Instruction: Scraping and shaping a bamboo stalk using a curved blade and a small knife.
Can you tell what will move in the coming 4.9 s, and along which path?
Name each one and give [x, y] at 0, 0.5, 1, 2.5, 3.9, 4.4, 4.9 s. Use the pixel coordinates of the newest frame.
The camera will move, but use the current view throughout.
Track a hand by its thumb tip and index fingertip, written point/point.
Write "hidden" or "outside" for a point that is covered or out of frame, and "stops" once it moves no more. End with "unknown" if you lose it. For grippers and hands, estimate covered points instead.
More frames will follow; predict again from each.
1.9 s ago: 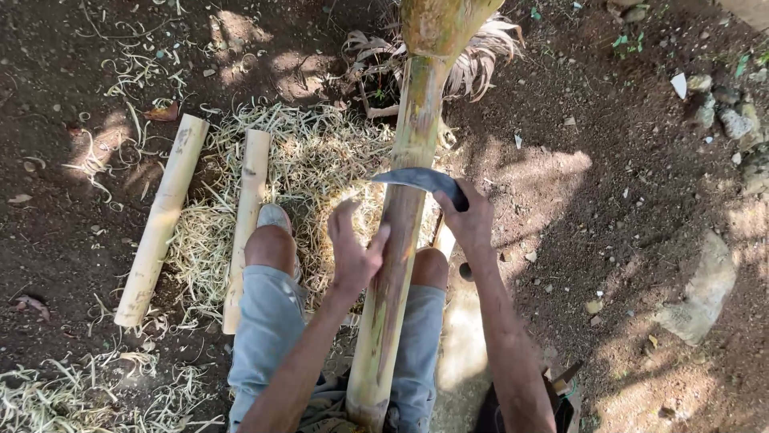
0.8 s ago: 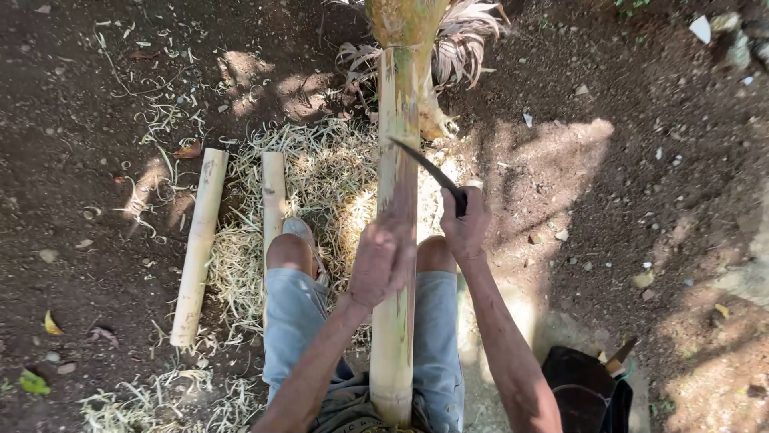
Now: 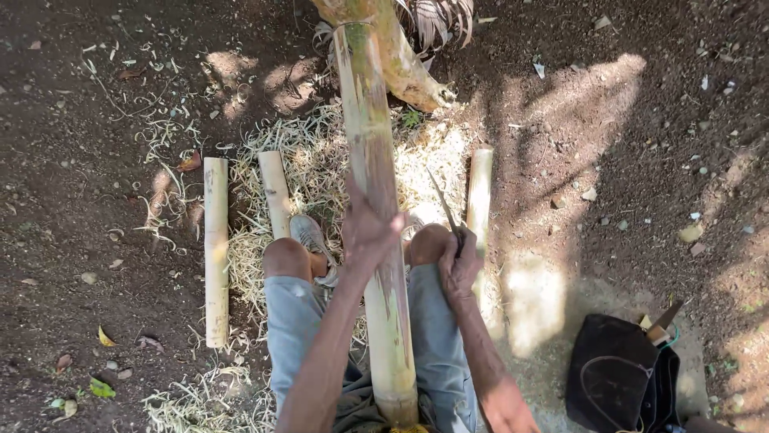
curved dark blade: [449, 216] [439, 195] [389, 143] [390, 109] [387, 100] [392, 112] [396, 134]
left hand: [411, 215]/[348, 172] [386, 223]/[361, 193] [345, 154]/[344, 145] [345, 108]/[345, 114] [349, 94]/[347, 89] [355, 98]/[358, 94] [361, 120]/[369, 120]
right hand: [457, 234]/[461, 225] [456, 211]/[458, 209] [385, 148]/[414, 148] [397, 112]/[411, 115] [393, 110]/[411, 111] [398, 122]/[410, 129] [398, 140]/[406, 144]

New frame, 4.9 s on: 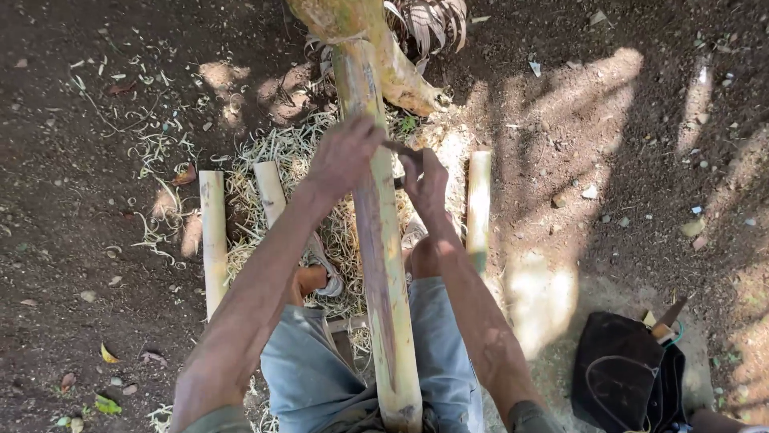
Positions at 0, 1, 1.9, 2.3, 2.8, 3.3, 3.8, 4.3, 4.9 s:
curved dark blade: [402, 149] [384, 167] [395, 383] [404, 385] [499, 352] [501, 341] [506, 328] [446, 263] [383, 179]
long partly scraped bamboo stalk: [379, 232] [379, 232] [379, 232] [379, 232] [389, 244] [390, 244] [388, 233] [384, 249] [387, 224]
left hand: [367, 138]/[374, 137] [339, 162]/[341, 160] [372, 404]/[382, 385] [379, 385]/[370, 374] [398, 212]/[392, 177] [373, 279]/[409, 281] [398, 285]/[394, 286] [352, 228]/[335, 212] [358, 187]/[353, 181]
right hand: [404, 155]/[412, 158] [399, 168]/[410, 170] [399, 381]/[410, 384] [414, 397]/[419, 397] [494, 364]/[496, 367] [494, 357]/[491, 357] [498, 343]/[490, 345] [455, 282]/[456, 283] [397, 179]/[407, 173]

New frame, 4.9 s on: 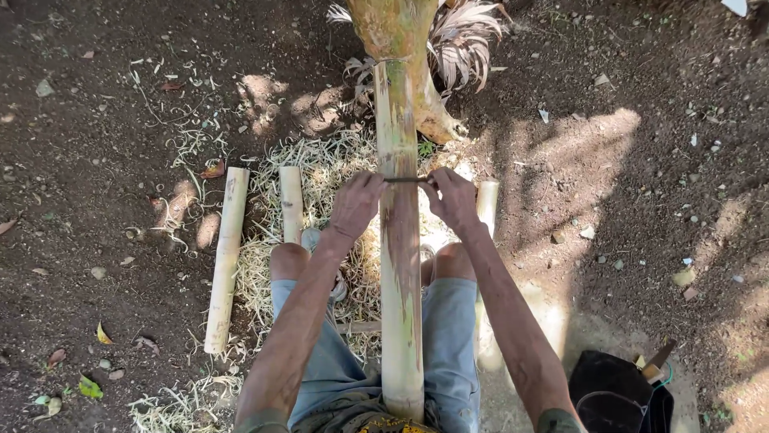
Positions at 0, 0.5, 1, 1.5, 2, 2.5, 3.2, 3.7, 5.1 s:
curved dark blade: [408, 180] [408, 163] [406, 172] [405, 171] [407, 162] [409, 167] [408, 144] [407, 139] [407, 166]
left hand: [384, 184]/[380, 178] [377, 151]/[376, 146] [359, 142]/[366, 153] [343, 139]/[357, 149] [345, 135]/[358, 141] [349, 132]/[360, 137] [348, 109]/[360, 116] [349, 104]/[359, 108] [346, 132]/[359, 138]
right hand: [422, 182]/[431, 177] [423, 166]/[428, 162] [423, 183]/[426, 154] [463, 132]/[459, 138] [460, 116]/[460, 116] [464, 126]/[462, 126] [467, 102]/[464, 108] [464, 100]/[460, 106] [464, 125]/[465, 124]

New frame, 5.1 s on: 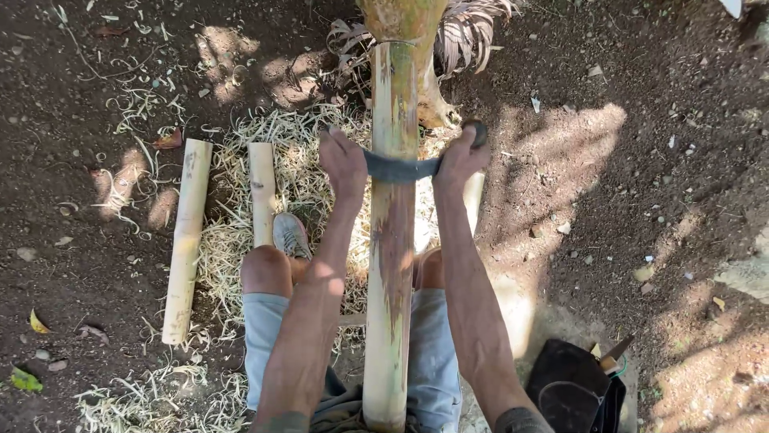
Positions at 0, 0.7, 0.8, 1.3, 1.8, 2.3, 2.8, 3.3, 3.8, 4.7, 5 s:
curved dark blade: [401, 170] [401, 131] [403, 140] [400, 153] [403, 134] [402, 145] [400, 151] [403, 125] [401, 138] [410, 127] [407, 137]
left hand: [336, 129]/[350, 136] [335, 84]/[348, 96] [337, 96]/[350, 106] [335, 107]/[346, 121] [344, 95]/[354, 100] [337, 102]/[348, 113] [340, 114]/[348, 119] [343, 88]/[352, 94] [334, 99]/[346, 113] [349, 90]/[357, 92] [347, 92]/[355, 104]
right hand: [466, 128]/[466, 126] [468, 92]/[467, 93] [467, 107]/[459, 108] [460, 119]/[456, 120] [465, 96]/[460, 92] [457, 110]/[455, 102] [459, 115]/[455, 113] [464, 89]/[458, 89] [467, 92]/[461, 99] [466, 93]/[459, 100] [464, 104]/[461, 110]

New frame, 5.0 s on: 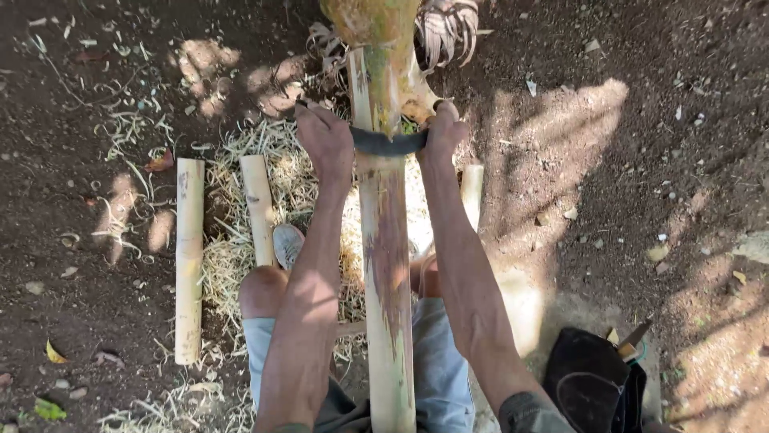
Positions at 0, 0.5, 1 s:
curved dark blade: [388, 144] [384, 174] [371, 211]
left hand: [321, 106]/[330, 117] [324, 142]/[332, 139] [318, 221]/[332, 218]
right hand: [444, 105]/[442, 111] [452, 135]/[449, 140] [440, 167]/[442, 173]

